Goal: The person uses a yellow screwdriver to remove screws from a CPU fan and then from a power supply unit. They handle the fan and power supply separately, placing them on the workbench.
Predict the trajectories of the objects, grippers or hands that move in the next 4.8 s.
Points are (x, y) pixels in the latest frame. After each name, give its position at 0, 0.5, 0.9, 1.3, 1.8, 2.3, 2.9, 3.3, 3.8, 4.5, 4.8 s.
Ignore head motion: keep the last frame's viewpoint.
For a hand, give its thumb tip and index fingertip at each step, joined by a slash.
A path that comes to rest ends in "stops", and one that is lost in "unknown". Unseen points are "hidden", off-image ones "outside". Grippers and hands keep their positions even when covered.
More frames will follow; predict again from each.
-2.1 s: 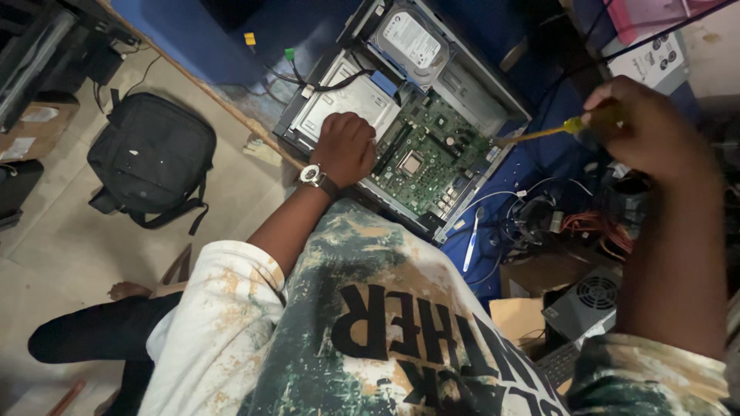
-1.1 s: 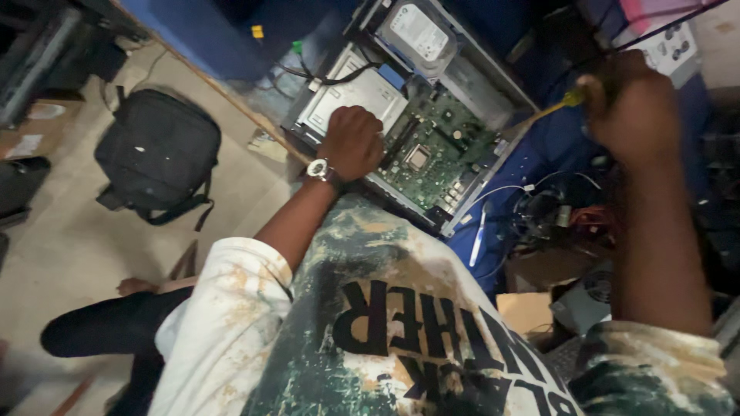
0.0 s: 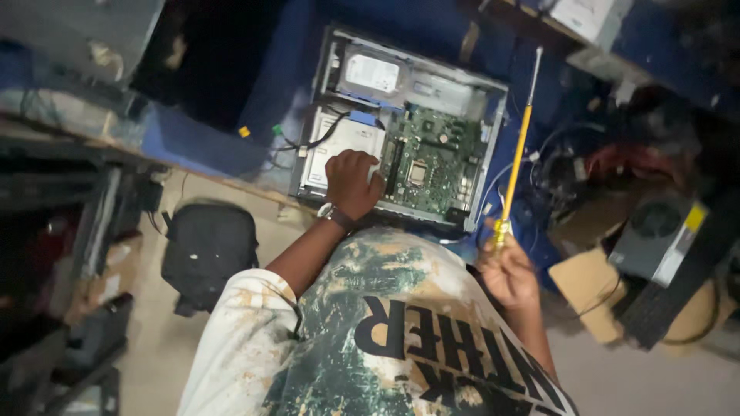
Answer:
yellow screwdriver: (520, 150) (536, 174) (537, 156) (553, 174) (542, 177) (535, 166) (536, 154) (531, 149) (527, 141) (490, 209) (485, 199)
left hand: (378, 175)/(377, 161) (378, 179)/(380, 166) (386, 191)/(387, 177) (385, 189)/(383, 168) (382, 193)/(377, 174) (386, 188)/(380, 173) (389, 185)/(383, 174) (394, 191)/(390, 179) (394, 220)/(385, 211) (385, 226)/(371, 216) (383, 227)/(372, 213)
right hand: (506, 249)/(492, 224) (472, 238)/(478, 230) (483, 188)/(479, 192) (487, 197)/(481, 198) (480, 201)/(474, 204) (480, 192)/(473, 199) (483, 183)/(477, 190) (482, 183)/(475, 191) (487, 178)/(478, 188) (483, 231)/(482, 235) (469, 232)/(474, 232)

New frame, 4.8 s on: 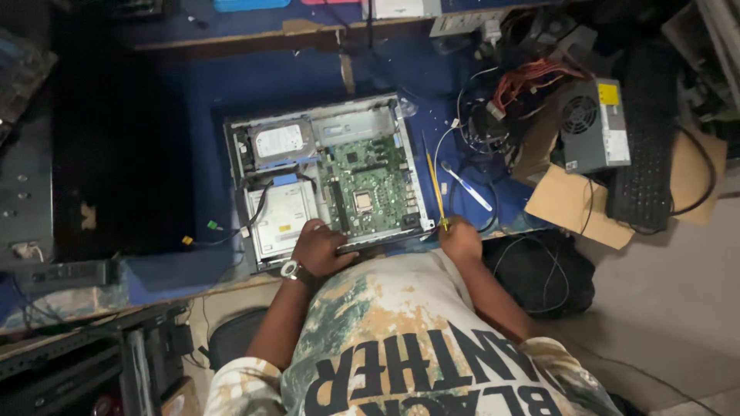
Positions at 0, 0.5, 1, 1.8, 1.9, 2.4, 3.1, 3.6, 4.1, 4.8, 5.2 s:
yellow screwdriver: (435, 183) (441, 197) stops
black CPU fan with heatsink: (483, 127) (483, 127) (487, 116) (485, 96) (487, 90) (471, 93) (376, 197) (361, 204) stops
left hand: (356, 256)/(342, 249) (355, 259)/(341, 251) (358, 257)/(345, 249) (362, 255)/(347, 242) (362, 255)/(346, 241) (361, 256)/(344, 244) (349, 236)/(335, 218) (327, 222)/(315, 210) (330, 223)/(317, 211) stops
right hand: (437, 218)/(444, 215) (438, 161)/(446, 148) (458, 117)/(501, 79) (468, 114)/(501, 74) (470, 107)/(503, 62) (463, 123)/(485, 62) (383, 223)/(352, 179) (370, 225)/(323, 193) (359, 224)/(315, 192) (369, 219)/(325, 189) (369, 222)/(323, 193)

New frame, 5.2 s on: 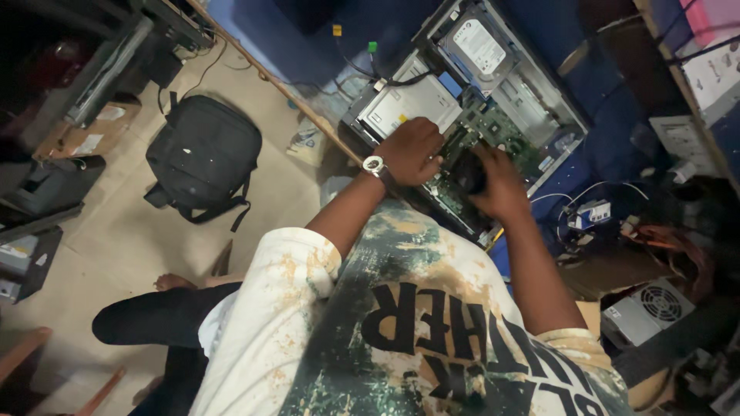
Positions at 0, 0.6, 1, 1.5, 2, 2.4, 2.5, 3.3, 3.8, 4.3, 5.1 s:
yellow screwdriver: (498, 235) (498, 235) (498, 235) (498, 235) (498, 235) (498, 235) (498, 235) (498, 235) (498, 235) (498, 235) (540, 232)
left hand: (444, 163)/(442, 146) (444, 153)/(442, 140) (445, 148)/(446, 134) (445, 149)/(445, 136) (447, 148)/(447, 136) (447, 149)/(446, 138) (448, 148)/(446, 138) (445, 150)/(445, 138) (445, 150)/(446, 138) (435, 154)/(439, 144) (436, 147)/(447, 137)
right hand: (462, 193)/(465, 133) (456, 193)/(466, 139) (461, 191)/(465, 130) (473, 204)/(479, 131) (466, 195)/(485, 133) (465, 195)/(483, 134) (466, 195)/(483, 134) (467, 194)/(485, 135) (465, 193)/(487, 132) (522, 240)/(532, 233) (533, 261)/(536, 263)

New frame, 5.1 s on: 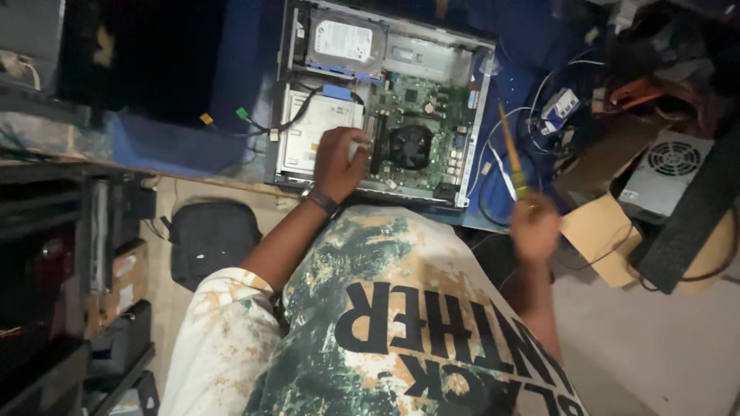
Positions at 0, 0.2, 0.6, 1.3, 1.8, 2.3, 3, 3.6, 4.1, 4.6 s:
yellow screwdriver: (513, 159) (573, 173) (561, 210) (500, 176) (495, 173) (489, 182) (497, 190) (511, 200) (529, 196) (529, 208)
left hand: (361, 150)/(364, 137) (396, 148)/(399, 136) (493, 217)/(519, 200) (456, 173)/(469, 167) (450, 174)/(462, 167) (450, 183)/(461, 173) (469, 186)/(470, 173) (477, 194)/(478, 182) (472, 187)/(475, 177) (472, 196)/(479, 181)
right hand: (519, 192)/(524, 191) (600, 191)/(605, 189) (584, 205)/(609, 190) (512, 180)/(535, 163) (503, 178)/(524, 163) (477, 184)/(509, 174) (501, 183)/(524, 168) (504, 182)/(537, 194) (496, 185)/(528, 181) (488, 197)/(512, 190)

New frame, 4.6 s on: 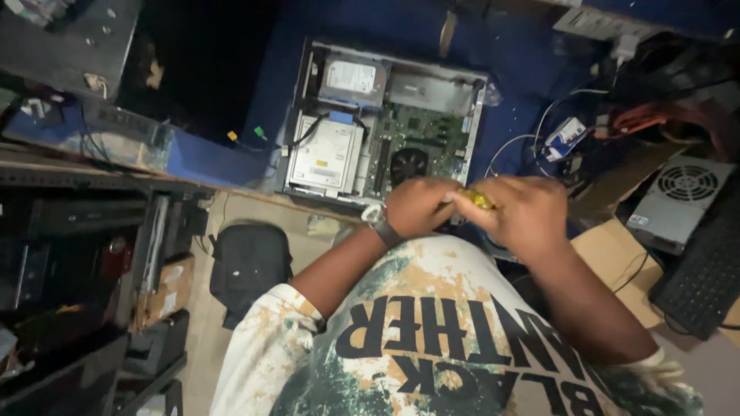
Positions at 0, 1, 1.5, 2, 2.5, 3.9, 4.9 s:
yellow screwdriver: (465, 196) (476, 194) (485, 191) (485, 196) (462, 156) (460, 131) (490, 96)
left hand: (455, 207)/(462, 193) (464, 205)/(475, 194) (467, 204)/(487, 188) (483, 205)/(490, 191) (455, 167)/(464, 143) (452, 147)/(454, 130) (467, 121)/(467, 106)
right hand: (456, 201)/(481, 196) (486, 198)/(495, 183) (504, 206)/(524, 182) (513, 218)/(511, 196) (501, 182)/(508, 166) (482, 120)/(489, 103) (563, 50)/(570, 51)

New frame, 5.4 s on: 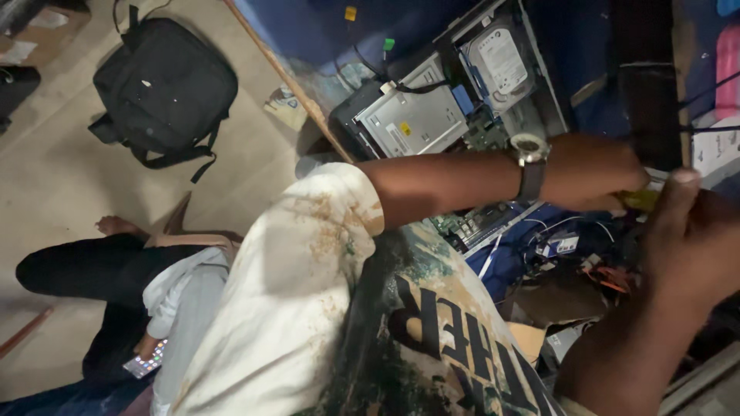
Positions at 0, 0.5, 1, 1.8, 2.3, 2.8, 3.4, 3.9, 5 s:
yellow screwdriver: (630, 200) (611, 211) (598, 212) (582, 213) (568, 221) (570, 224) (554, 213) (569, 219) (574, 208)
left hand: (617, 217)/(622, 194) (602, 218)/(619, 199) (589, 226)/(629, 216) (556, 212)/(612, 172) (542, 203)/(592, 180) (547, 215)/(586, 202) (535, 207)/(577, 193) (547, 215)/(599, 191) (547, 206)/(598, 181)
right hand: (673, 183)/(675, 202) (629, 210)/(662, 239) (625, 216)/(643, 234) (601, 265)/(630, 240) (599, 267)/(626, 246) (593, 276)/(622, 257) (574, 251)/(598, 231) (583, 263)/(599, 242) (582, 250)/(615, 229)

